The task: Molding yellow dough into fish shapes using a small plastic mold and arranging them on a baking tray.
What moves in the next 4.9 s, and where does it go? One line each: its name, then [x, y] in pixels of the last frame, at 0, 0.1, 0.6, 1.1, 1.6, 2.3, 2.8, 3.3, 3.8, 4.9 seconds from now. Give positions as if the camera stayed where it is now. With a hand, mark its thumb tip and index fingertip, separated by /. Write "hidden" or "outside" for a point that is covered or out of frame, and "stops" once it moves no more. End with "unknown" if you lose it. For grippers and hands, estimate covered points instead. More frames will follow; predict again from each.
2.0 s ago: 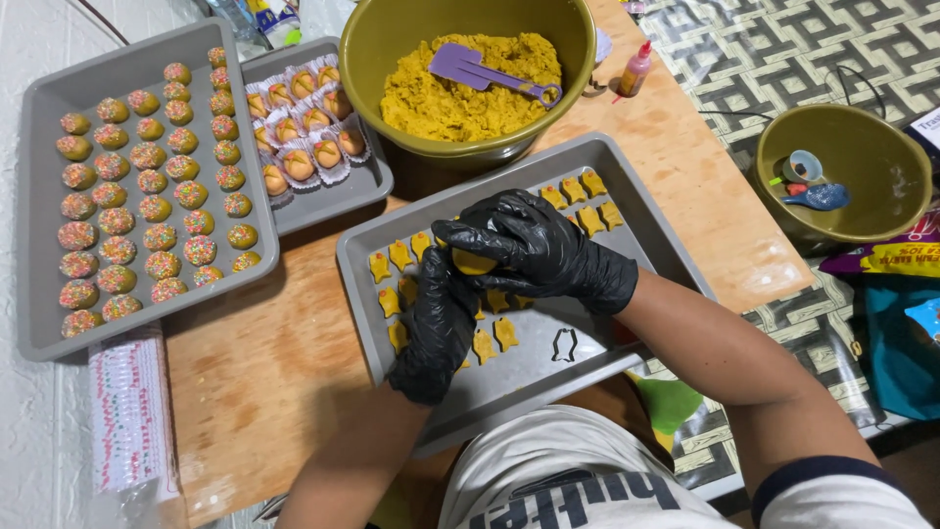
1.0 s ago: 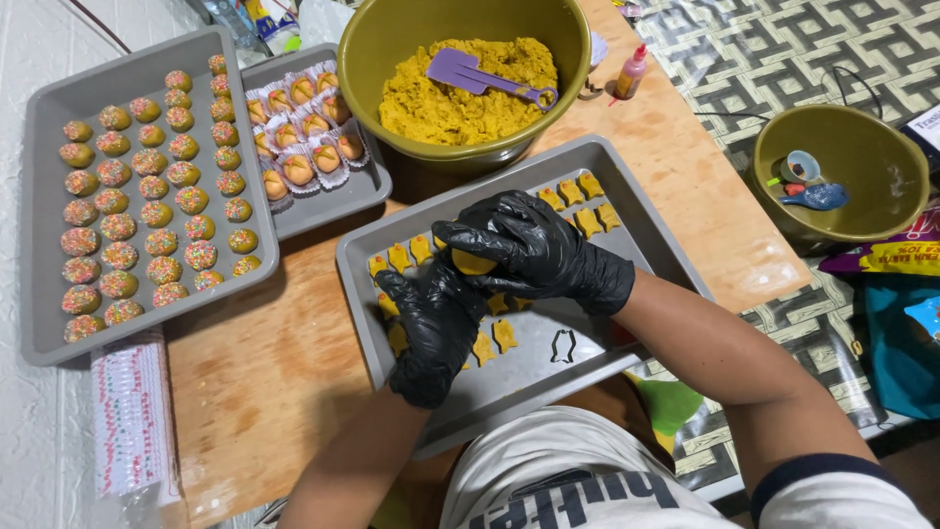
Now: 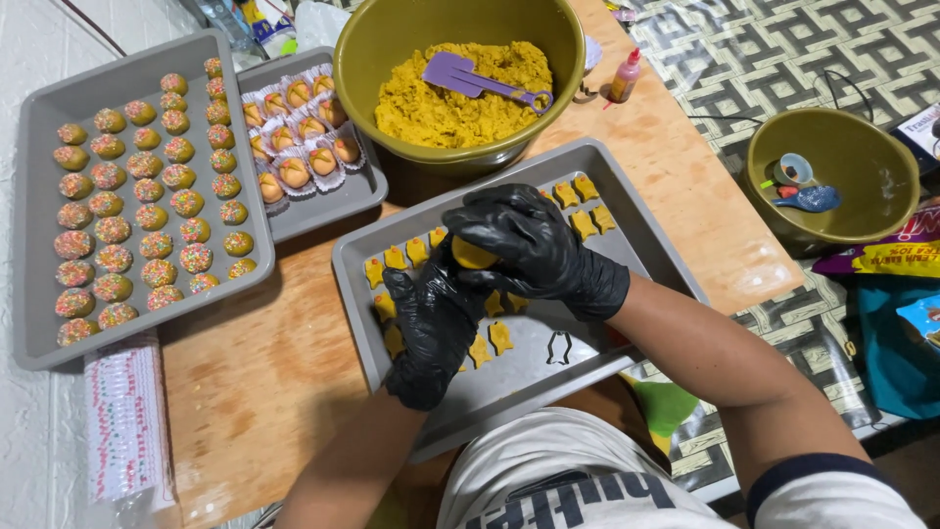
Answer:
small round piece of yellow dough: [473, 251] [464, 246] [463, 260] [464, 264] [463, 261] [459, 264] [468, 268] [463, 264] stops
left hand: [385, 261]/[452, 224] [390, 258]/[450, 225] [462, 261]/[454, 237] [459, 255]/[455, 243] [466, 258]/[460, 238] [473, 261]/[459, 236] [476, 262]/[464, 240] [461, 256]/[458, 238] [450, 254]/[455, 241] [466, 263]/[458, 240]
right hand: [460, 281]/[453, 225] [451, 271]/[439, 209] [457, 284]/[439, 228] [463, 291]/[441, 235] [464, 287]/[443, 237] [461, 290]/[437, 240] [461, 290]/[439, 237] [462, 287]/[439, 229] [460, 296]/[439, 238] [462, 293]/[439, 240]

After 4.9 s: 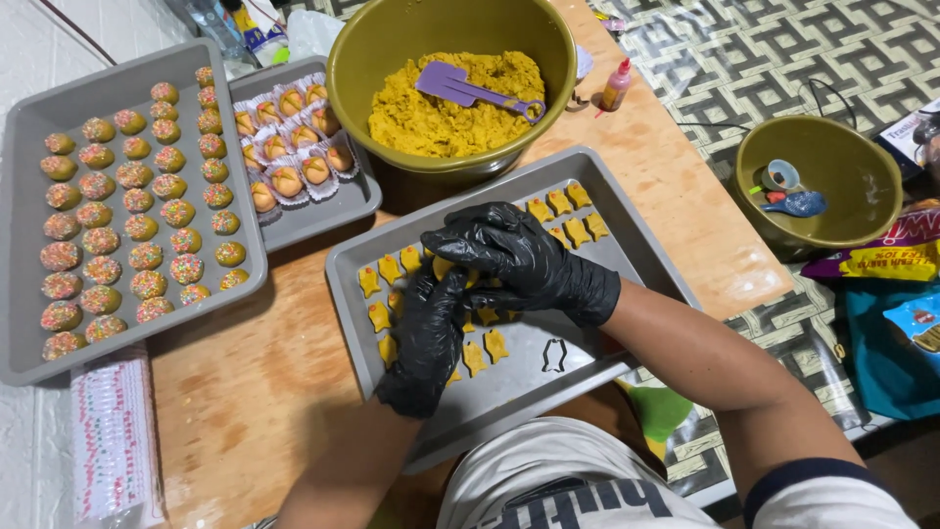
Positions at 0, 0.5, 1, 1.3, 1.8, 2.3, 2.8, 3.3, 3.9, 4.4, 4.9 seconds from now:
small round piece of yellow dough: [455, 269] [457, 272] [452, 267] [454, 269] [459, 265] [457, 263] [460, 263] [444, 259] stops
left hand: [460, 268]/[451, 245] [467, 273]/[454, 247] [469, 271]/[456, 241] [463, 272]/[451, 245] [465, 267]/[456, 241] [467, 264]/[457, 237] [452, 253]/[453, 239] [449, 261]/[439, 233] [441, 263]/[432, 229] [445, 262]/[439, 227] [444, 262]/[442, 228]
right hand: [456, 298]/[432, 246] [456, 292]/[436, 241] [450, 302]/[424, 238] [458, 303]/[430, 242] [453, 289]/[435, 236] [455, 288]/[431, 231] [454, 291]/[437, 234] [454, 305]/[428, 235] [485, 204]/[486, 137] [522, 176]/[497, 134] [524, 181]/[507, 116]

